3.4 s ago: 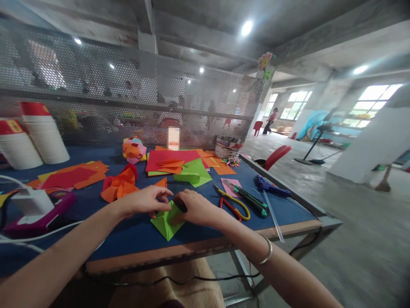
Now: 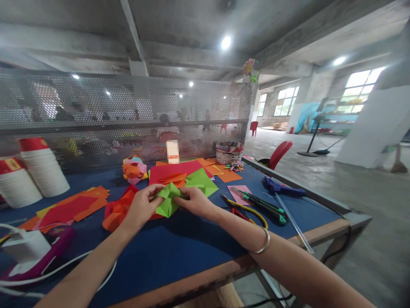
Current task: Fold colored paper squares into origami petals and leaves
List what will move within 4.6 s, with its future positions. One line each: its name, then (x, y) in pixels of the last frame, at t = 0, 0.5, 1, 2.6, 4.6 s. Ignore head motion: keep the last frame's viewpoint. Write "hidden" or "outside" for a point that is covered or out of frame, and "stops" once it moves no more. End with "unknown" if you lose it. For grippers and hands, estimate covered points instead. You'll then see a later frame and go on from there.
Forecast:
green folded origami paper: (168, 200) (165, 204) (168, 195) (173, 191) (177, 194)

